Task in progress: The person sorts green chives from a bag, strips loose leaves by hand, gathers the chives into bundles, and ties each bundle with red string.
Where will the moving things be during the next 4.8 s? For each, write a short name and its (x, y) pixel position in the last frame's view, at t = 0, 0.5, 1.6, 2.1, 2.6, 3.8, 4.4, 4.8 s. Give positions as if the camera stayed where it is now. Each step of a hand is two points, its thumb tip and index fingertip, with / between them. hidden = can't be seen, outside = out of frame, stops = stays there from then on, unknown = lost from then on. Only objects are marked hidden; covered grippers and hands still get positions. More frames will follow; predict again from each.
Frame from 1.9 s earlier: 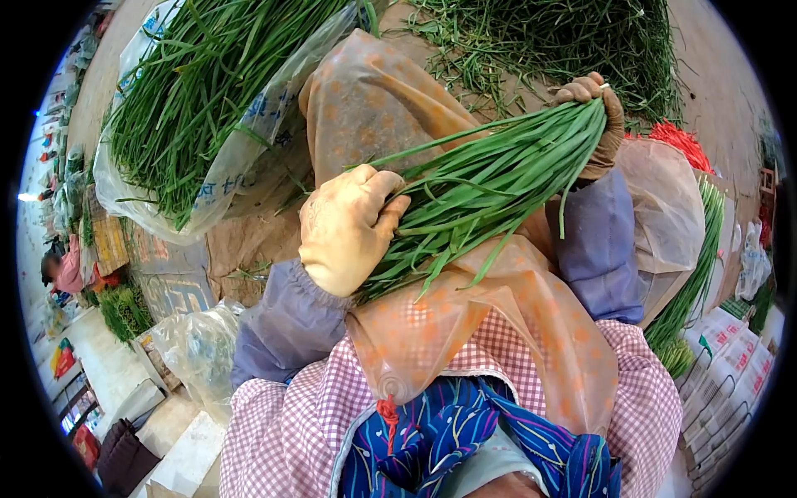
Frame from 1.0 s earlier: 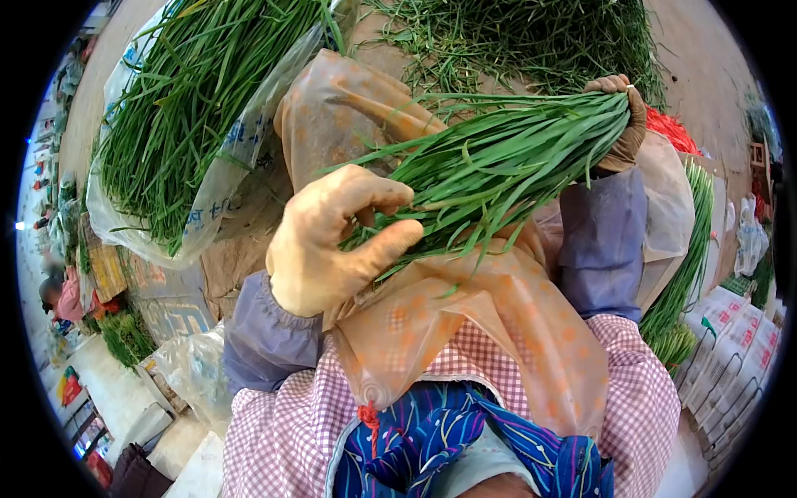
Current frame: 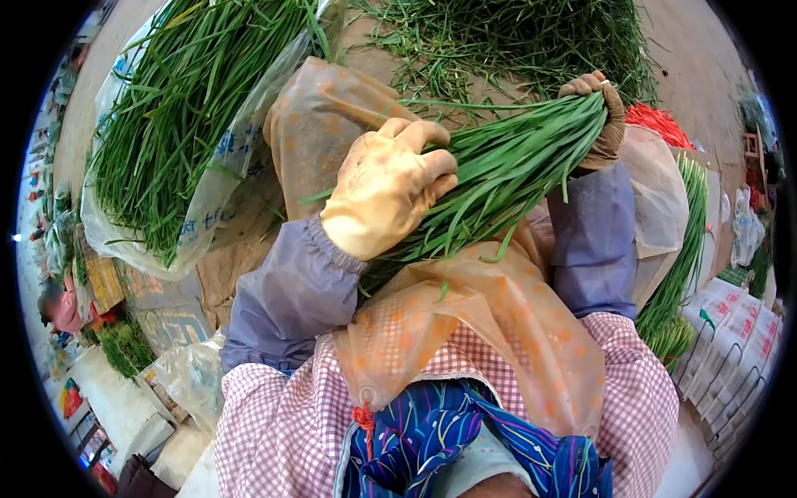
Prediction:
handful of green chives: (504, 164) (467, 177) (450, 169) (468, 157) (470, 153) (474, 137) (467, 142) (460, 141)
left hand: (447, 179)/(446, 165) (372, 137)/(380, 156) (344, 168)/(332, 154) (441, 216)/(433, 209) (449, 197)/(438, 178) (452, 229)/(459, 199) (418, 126)/(420, 139) (450, 235)/(423, 214)
right hand: (610, 87)/(599, 72) (585, 82)/(579, 81) (569, 92)/(562, 89) (566, 90)/(558, 90) (563, 92)/(556, 93) (589, 93)/(578, 88) (582, 93)/(571, 89) (577, 93)/(569, 92)

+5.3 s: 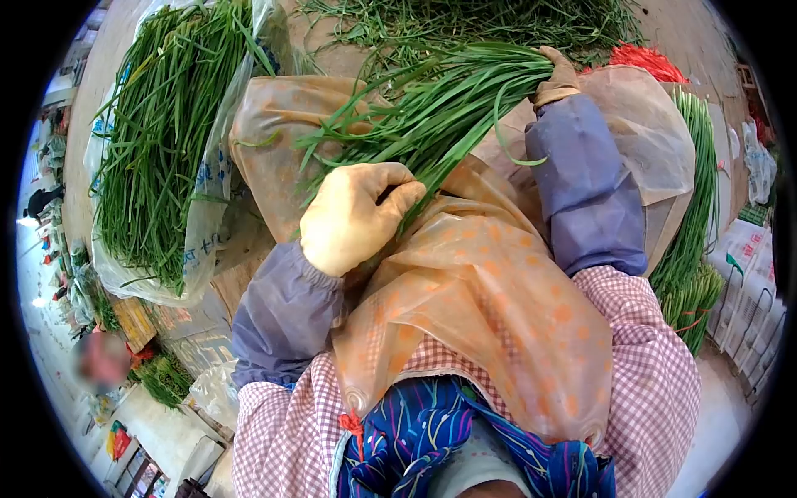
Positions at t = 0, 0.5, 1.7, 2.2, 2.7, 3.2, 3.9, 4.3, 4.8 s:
handful of green chives: (438, 115) (481, 69) (355, 40) (296, 120) (295, 122) (300, 121) (285, 123) (394, 137) (375, 126)
left hand: (415, 190)/(407, 190) (336, 162)/(333, 138) (363, 212)/(390, 145) (287, 295)/(327, 226) (284, 290)/(326, 227) (281, 285)/(322, 227) (276, 281)/(321, 221) (284, 233)/(291, 157) (271, 202)/(266, 135)
right hand: (541, 43)/(531, 44) outside (355, 283)/(312, 304) (492, 75)/(457, 89) (464, 50)/(454, 83) (424, 8)/(424, 32) (387, 118)/(378, 126) (451, 54)/(445, 57) (611, 34)/(599, 12)

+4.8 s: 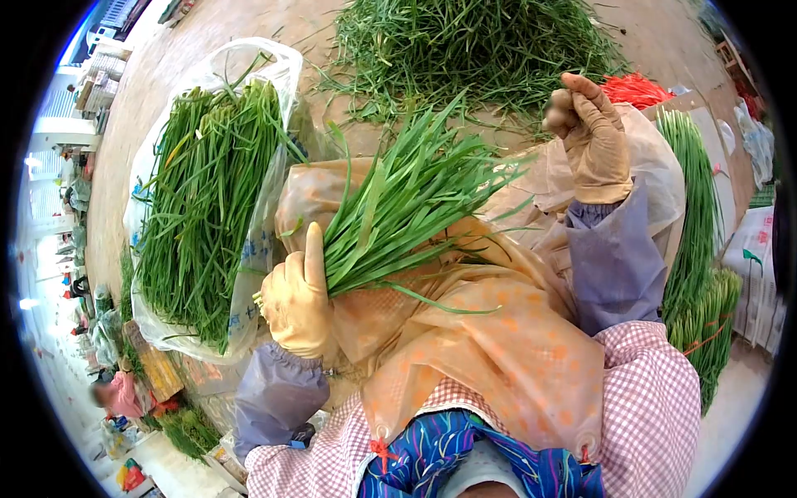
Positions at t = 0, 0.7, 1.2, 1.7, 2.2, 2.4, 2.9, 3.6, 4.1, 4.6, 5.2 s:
handful of green chives: (396, 212) (408, 215) (397, 225) (393, 209) (401, 201) (406, 199) (412, 211) (386, 121) (574, 172) (672, 61) (686, 100)
left hand: (313, 277)/(309, 223) (316, 274)/(317, 230) (313, 273)/(325, 226) (317, 272)/(320, 228) (318, 273)/(321, 226) (321, 270)/(321, 224) (323, 267)/(320, 224) (387, 232)/(386, 194) (480, 285)/(495, 262) (669, 147)/(634, 90) (682, 142)/(659, 108)
right hand: (580, 94)/(567, 76) (469, 129)/(468, 138) (519, 113)/(503, 83) (394, 234)/(403, 227) (379, 276)/(398, 257) (391, 272)/(404, 261) (503, 167)/(505, 181) (500, 296)/(479, 273) (574, 258)/(588, 219) (716, 269)/(713, 264) (687, 252)/(690, 253)

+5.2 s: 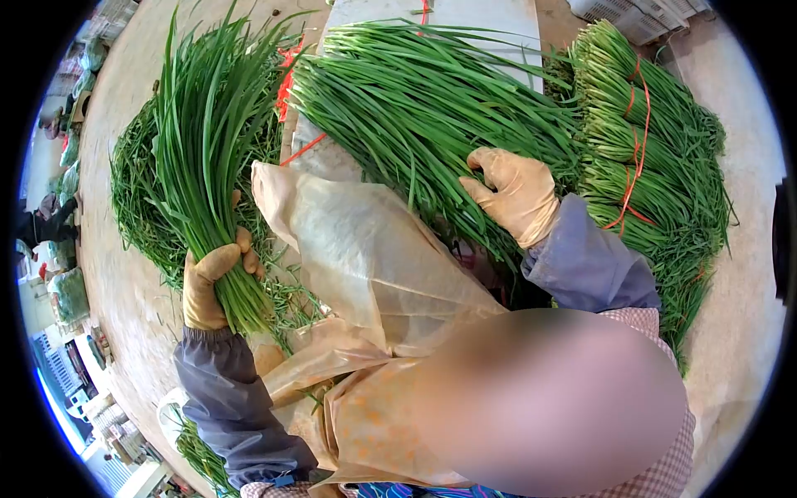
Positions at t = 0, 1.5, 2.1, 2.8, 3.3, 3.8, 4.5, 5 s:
handful of green chives: (209, 162) (373, 24) outside outside (492, 190) (426, 34) hidden hidden
large bundle of trimmed chives: (417, 124) (417, 124) (417, 124) (417, 124) (417, 124) (417, 124) (340, 125) (275, 109)
red tying string: (425, 15) (425, 15) (425, 15) (425, 15) (425, 15) (425, 15) (425, 15) (295, 160)
left hand: (236, 251)/(231, 197) (370, 88)/(380, 65) (386, 4)/(401, 4) (342, 10)/outside (399, 349)/(419, 317) (271, 125)/(277, 112) (307, 196)/(318, 193) (303, 203)/(322, 202)
right hand: (467, 180)/(477, 164) (537, 141)/(530, 133) (561, 133)/(561, 133) (661, 138)/(623, 132) (393, 287)/(314, 280) (447, 74)/outside (367, 96)/(363, 36) (290, 171)/(276, 151)

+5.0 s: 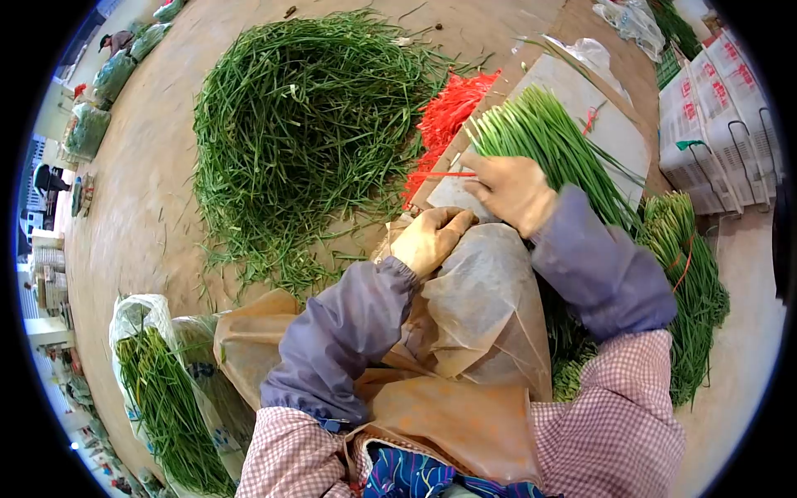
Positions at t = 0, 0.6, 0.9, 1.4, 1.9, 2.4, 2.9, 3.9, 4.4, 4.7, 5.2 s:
large bundle of trimmed chives: (560, 162) (560, 162) (560, 162) (545, 199) (554, 208) stops
red tying string: (448, 174) (463, 163) (475, 179) (455, 197) (440, 214) (585, 137) (558, 161) (555, 161) (551, 161) (555, 168) (540, 171)
left hand: (467, 218)/(468, 225) (487, 186)/(486, 169) (495, 183)/(496, 179) (480, 216)/(482, 215) (443, 211)/(441, 210) (495, 214)/(493, 201) (553, 179)/(542, 172) (552, 176)/(542, 176) (548, 173)/(540, 170) (554, 171)/(541, 161) (520, 189)/(556, 140)
right hand: (468, 187)/(462, 162) (478, 180)/(480, 179) (599, 100)/(599, 100) (551, 171)/(551, 176) (560, 135)/(567, 138) (569, 143)/(571, 138) (558, 152)/(552, 149) (560, 154)/(552, 152) (553, 160)/(549, 151) (573, 162)/(551, 162) (568, 151)/(572, 148)

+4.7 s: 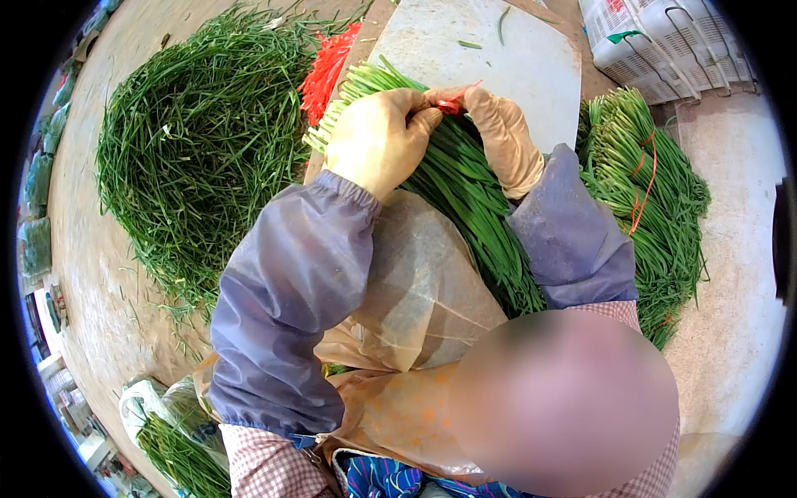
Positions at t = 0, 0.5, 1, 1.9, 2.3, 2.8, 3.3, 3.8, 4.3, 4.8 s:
large bundle of trimmed chives: (448, 172) (450, 172) (454, 124) (483, 94) outside (457, 59) (479, 82) (488, 73) (499, 89) (507, 116)
red tying string: (450, 105) (431, 115) (427, 112) (432, 102) (446, 90) (412, 125) (399, 92) (427, 144) (462, 169) (468, 198)
left hand: (439, 114)/(421, 106) (405, 150)/(434, 72) (418, 126)/(416, 68) (435, 138)/(424, 64) (443, 141)/outside (389, 170)/(363, 39) (415, 125)/(408, 69) (399, 138)/(390, 55) (414, 147)/(400, 78) (433, 187)/(421, 87)
right hand: (458, 94)/(432, 103) (449, 82)/(457, 76) (428, 82)/(413, 118) (433, 153)/(429, 170) (482, 88)/(469, 85) (422, 156)/(420, 165) (429, 124)/(414, 150) (443, 180)/(433, 213) (485, 200)/(473, 242) (513, 268)/(506, 263)

